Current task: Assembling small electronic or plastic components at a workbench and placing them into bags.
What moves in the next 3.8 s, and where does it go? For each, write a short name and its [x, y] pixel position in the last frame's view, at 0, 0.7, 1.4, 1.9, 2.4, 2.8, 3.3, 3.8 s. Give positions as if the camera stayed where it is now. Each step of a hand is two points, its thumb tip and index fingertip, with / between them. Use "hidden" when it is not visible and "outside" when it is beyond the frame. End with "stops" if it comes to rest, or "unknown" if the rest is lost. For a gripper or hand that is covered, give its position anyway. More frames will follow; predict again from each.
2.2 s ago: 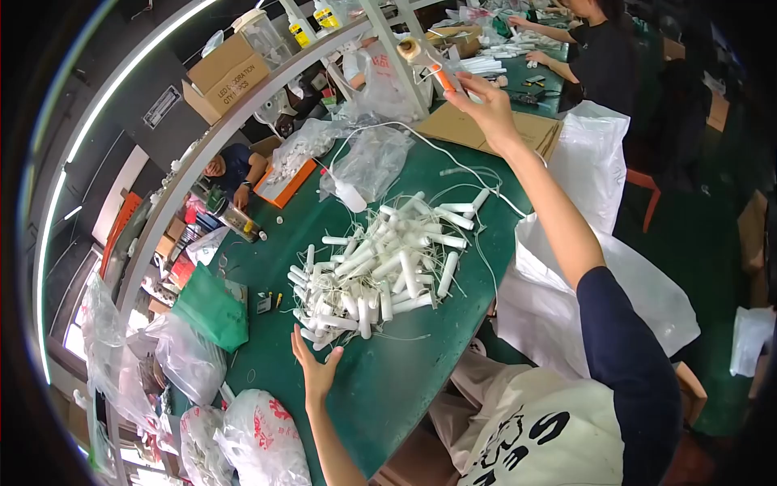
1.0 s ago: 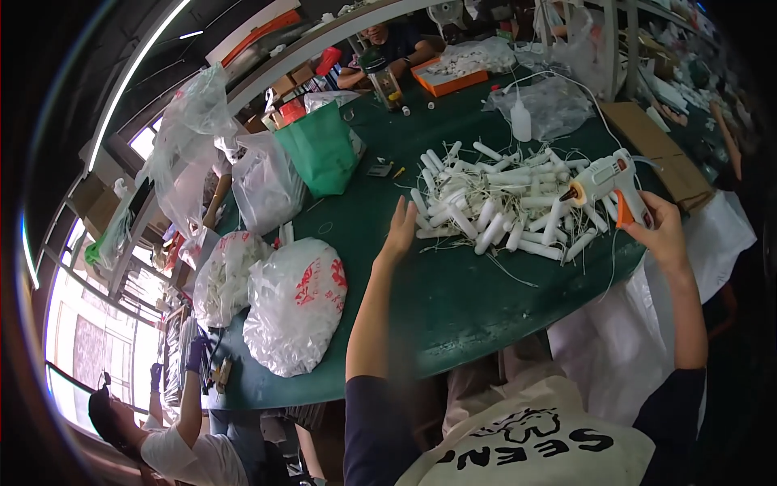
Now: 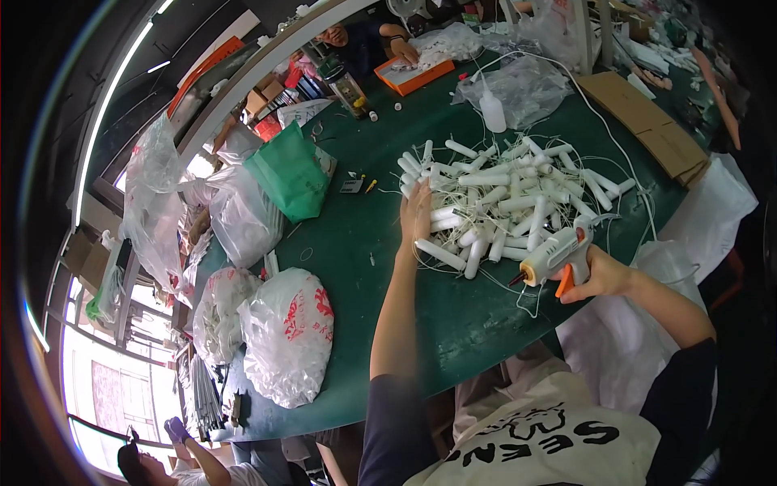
white and orange hot glue gun: [562, 255] [572, 245] [598, 207] [601, 212] [602, 211] [602, 201] [671, 129] [651, 127]
pile of white candle tubes with strings: [504, 200] [511, 203] [524, 197] [528, 192] stops
white plastic candle tube: [441, 254] [511, 266] stops
left hand: [427, 190]/[427, 178] [444, 197]/[444, 183] [475, 203]/[476, 187] [477, 203]/[475, 186] [476, 201]/[474, 186] [482, 190]/[469, 176] [476, 196]/[455, 181] [460, 213]/[447, 195]
right hand: [567, 304]/[552, 267] [569, 292]/[569, 262] [590, 248]/[590, 223] [592, 254]/[594, 230] [592, 255]/[593, 231] [596, 242]/[595, 215] [657, 153]/[660, 146] [641, 146]/[646, 140]

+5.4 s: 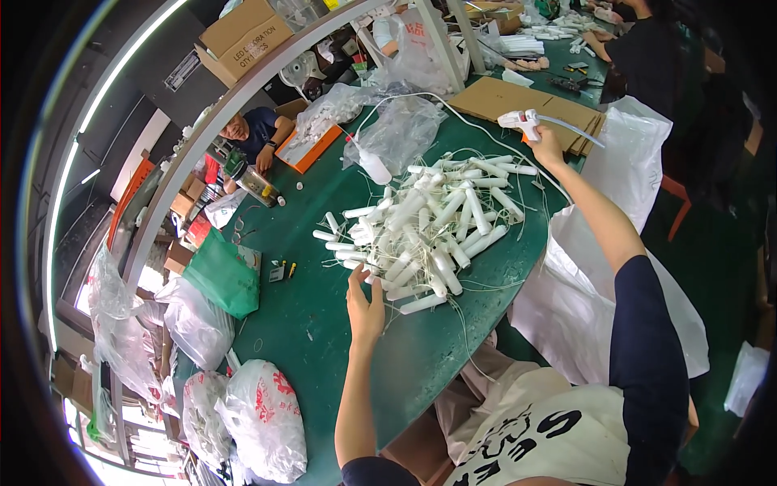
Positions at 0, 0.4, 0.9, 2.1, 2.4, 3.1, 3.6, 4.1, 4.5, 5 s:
white and orange hot glue gun: [523, 123] [524, 122] [526, 123] [504, 126] [509, 126] [466, 125] [474, 130] stops
right hand: [529, 139]/[532, 129] [530, 139]/[533, 130] [529, 136]/[530, 134] [508, 131]/[510, 134] [511, 128]/[520, 131] [470, 131]/[471, 126] [477, 139]/[492, 133] [485, 138]/[510, 129] [466, 146]/[471, 139] [468, 148]/[473, 137]

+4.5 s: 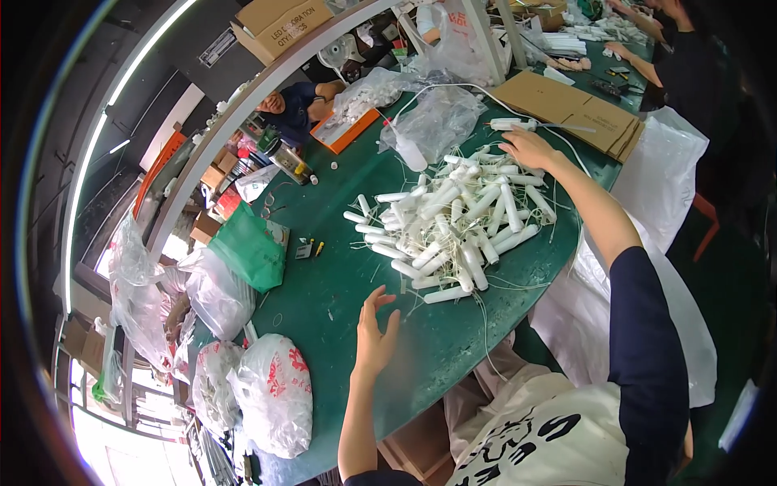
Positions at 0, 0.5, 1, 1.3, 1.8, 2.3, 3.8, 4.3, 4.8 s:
yellow battery: [319, 249] [319, 249] [319, 249] [319, 249] [319, 249] [319, 249] [330, 244] [324, 265] [313, 278]
left hand: [395, 311]/[381, 287] [387, 325]/[374, 301] [384, 335]/[372, 312] [384, 335]/[373, 312] [384, 335]/[373, 312] [380, 341]/[373, 324] [333, 253]/[322, 246] [324, 269]/[320, 273] [313, 297]/[306, 290]
right hand: [504, 140]/[510, 133] [506, 142]/[512, 131] [498, 143]/[512, 129] [497, 142]/[513, 128] [495, 138]/[509, 125] [502, 101]/[497, 97] [461, 254]/[446, 249] [469, 268]/[456, 264] [451, 306]/[446, 299]

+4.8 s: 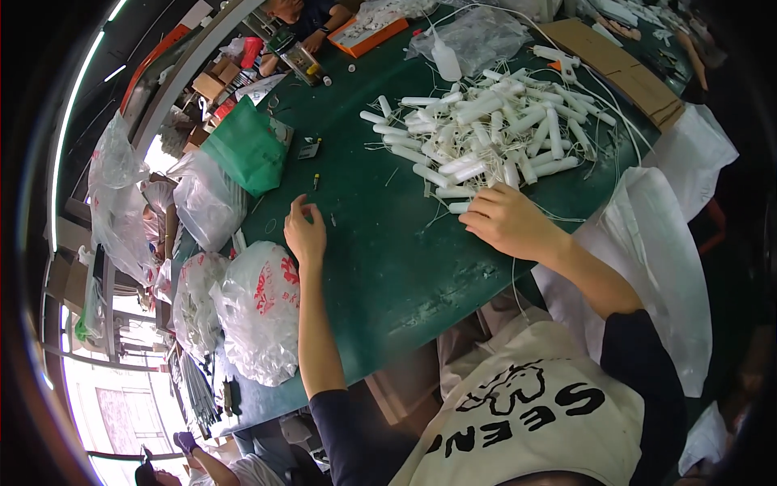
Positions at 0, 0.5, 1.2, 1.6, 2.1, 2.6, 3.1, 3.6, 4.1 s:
white plastic candle tube: [464, 208] [469, 217] [551, 285] [478, 328] [432, 297] [440, 284] [455, 282] stops
yellow battery: [316, 181] [316, 181] [318, 180] [321, 191] [376, 286] hidden hidden hidden hidden
yellow battery: [308, 140] [308, 140] [308, 140] [308, 140] [308, 140] [308, 140] [318, 145] [321, 154] hidden
left hand: [314, 206]/[307, 197] [337, 243]/[336, 238] [321, 185]/[312, 181] [320, 198]/[318, 198] [367, 288]/[364, 272] [374, 256]/[383, 243] [327, 149]/[314, 144] [318, 162]/[309, 161] [316, 158]/[308, 160]
right hand: [477, 228]/[473, 219] [483, 224]/[483, 208] [577, 285]/[529, 290] [479, 361]/[451, 348] [429, 318]/[413, 289] [433, 299]/[420, 274] [447, 296]/[437, 274] stops

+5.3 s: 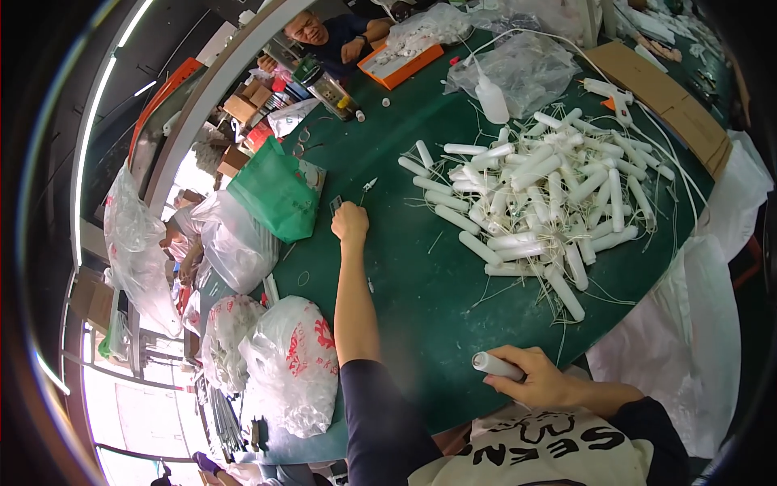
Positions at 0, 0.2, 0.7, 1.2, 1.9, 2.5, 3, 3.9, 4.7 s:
white plastic candle tube: [498, 366] [495, 371] [490, 376] [493, 375] [492, 408] [471, 435] [464, 425] [481, 407] [472, 419]
yellow battery: hidden hidden hidden hidden [375, 421] outside hidden hidden hidden
small grey remote control: [336, 205] [336, 208] [338, 210] [334, 218] [405, 424] stops
flame-shaped LED tip on a thin stick: [369, 185] [359, 198] [410, 349] [410, 349] [410, 349] [410, 349] [410, 349] [474, 370] [469, 389]
left hand: [360, 204]/[352, 210] [353, 215]/[343, 223] [342, 221]/[329, 238] [341, 227]/[329, 241] [414, 407]/[384, 383] [413, 462]/[417, 407] [469, 425]/[440, 382] [432, 399]/[433, 398] [449, 433]/[466, 416]
right hand: [488, 382]/[481, 359] [485, 387]/[478, 363] [480, 391]/[474, 369] [485, 389]/[477, 368] [485, 419]/[475, 404] [470, 445]/[456, 425] [470, 432]/[456, 416] [479, 417]/[469, 401] [469, 423]/[464, 404]

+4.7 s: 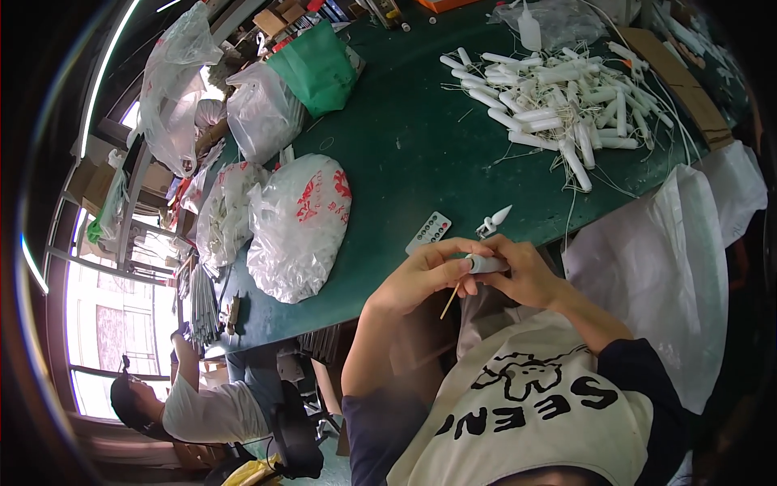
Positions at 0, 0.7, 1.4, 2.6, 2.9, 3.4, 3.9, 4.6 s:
white plastic candle tube: [488, 264] [439, 323] [397, 343] [403, 331] [411, 332] [446, 265] [494, 257] [496, 243]
small grey remote control: [429, 233] [427, 241] [499, 238] [477, 225] [481, 211] [495, 219] stops
flame-shaped LED tip on a thin stick: [490, 225] [439, 306] [389, 330] [402, 310] [408, 314] [440, 222] [445, 212] [439, 211]
left hand: [469, 262]/[483, 255] [424, 331]/[437, 330] [383, 352]/[396, 349] [389, 336]/[401, 335] [396, 337]/[410, 336] [411, 260]/[427, 264] [427, 231]/[423, 224] [463, 220]/[471, 255]
right hand: [480, 277]/[479, 251] [439, 242]/[435, 219] [502, 238]/[494, 222] [476, 213]/[488, 221] [482, 202]/[491, 192] [466, 281]/[454, 266] [513, 263]/[504, 247] [523, 243]/[511, 224]

